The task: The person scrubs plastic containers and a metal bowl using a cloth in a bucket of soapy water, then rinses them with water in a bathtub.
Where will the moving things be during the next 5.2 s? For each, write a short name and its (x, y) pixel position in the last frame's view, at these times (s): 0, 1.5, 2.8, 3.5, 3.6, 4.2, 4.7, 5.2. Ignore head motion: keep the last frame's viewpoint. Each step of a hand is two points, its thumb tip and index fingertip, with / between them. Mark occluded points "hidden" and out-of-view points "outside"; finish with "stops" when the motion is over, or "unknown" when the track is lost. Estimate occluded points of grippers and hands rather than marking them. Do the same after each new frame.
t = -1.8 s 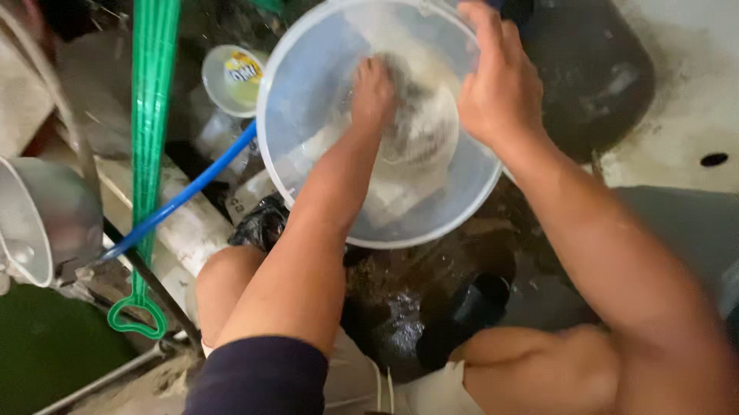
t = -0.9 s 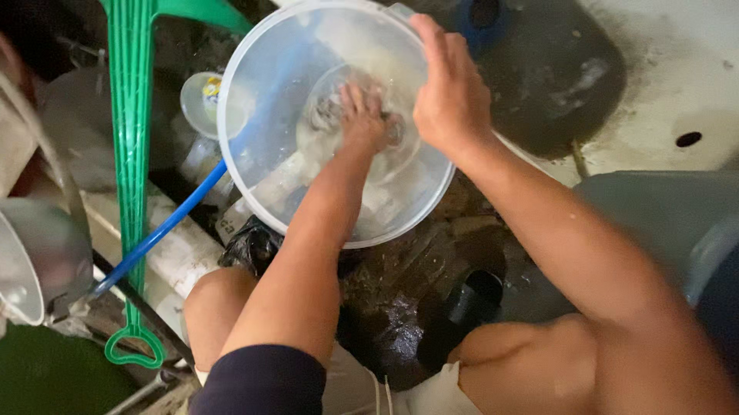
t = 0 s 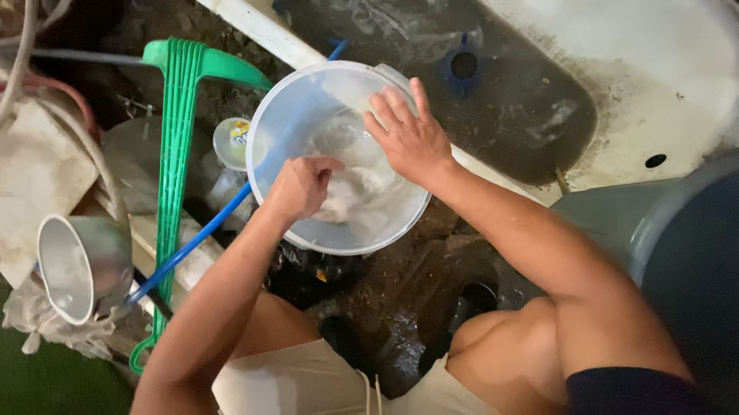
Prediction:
clear plastic bucket: (341, 159) (400, 157) (492, 115) (490, 141) (481, 116) (451, 83) (489, 78) (412, 104)
white cloth: (342, 198) (349, 169) (350, 112) (429, 84) (446, 106) (406, 177) (472, 185) (508, 174)
left hand: (324, 179)/(332, 171) (392, 262)/(390, 262) (345, 192)/(334, 187) (326, 116)/(301, 123) (317, 94)/(296, 104) (293, 48)/(285, 66) (373, 76)/(374, 100) (323, 151)/(337, 163)
right hand: (388, 129)/(364, 106) (360, 175)/(359, 171) (322, 125)/(338, 107) (411, 76)/(423, 63) (426, 87)/(428, 88) (427, 159)/(416, 158) (489, 180)/(479, 179) (530, 157)/(524, 165)

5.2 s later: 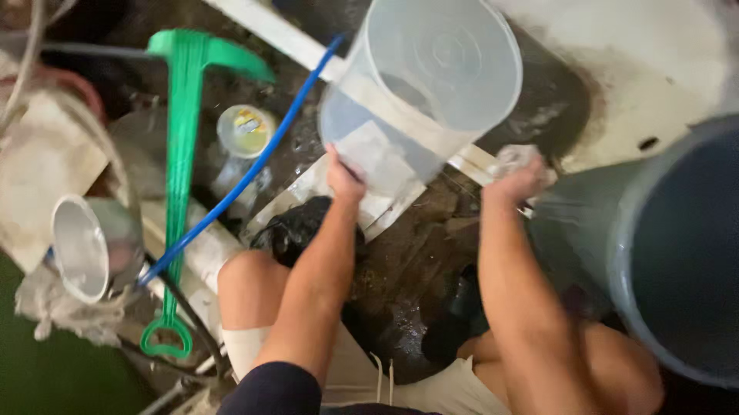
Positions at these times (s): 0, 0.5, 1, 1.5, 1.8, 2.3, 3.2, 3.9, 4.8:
clear plastic bucket: (418, 92) (423, 140) (422, 137) (422, 137) (422, 137) (422, 137) (422, 137) (427, 137) (433, 131)
white cloth: (516, 164) (509, 96) (411, 117) (420, 122) (410, 120) (403, 112) (400, 80) (364, 149) (398, 122)
small soap tub with yellow label: (246, 131) (246, 131) (245, 124) (261, 113) (287, 82) (305, 71) (249, 135) stops
left hand: (327, 143)/(341, 155) (350, 177)/(346, 179) (243, 145)/(224, 132) (240, 118)/(234, 115) (269, 89)/(263, 57) (260, 34)/(268, 28) (334, 169)/(326, 110) (368, 166)/(342, 112) (368, 157)/(361, 101)
right hand: (538, 147)/(532, 155) (534, 74)/(542, 67) (399, 124)/(412, 106) (411, 131)/(424, 107) (403, 124)/(408, 93) (393, 113)/(404, 81) (393, 90)/(402, 58) (365, 159)/(353, 127) (410, 126)/(403, 115)

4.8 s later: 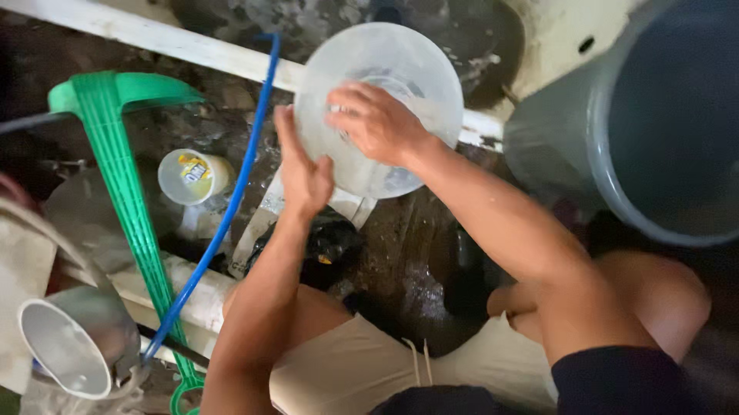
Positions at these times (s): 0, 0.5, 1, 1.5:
clear plastic bucket: (378, 112) (371, 128) (353, 143) (353, 150)
white cloth: (341, 115) (456, 73) hidden hidden
left hand: (324, 160)/(296, 107) (304, 139)/(290, 111) (264, 147)/(249, 131) (292, 165)/(280, 146)
right hand: (354, 115)/(342, 107) (456, 83)/(447, 66) (342, 95)/(332, 84) (319, 121)/(304, 110)

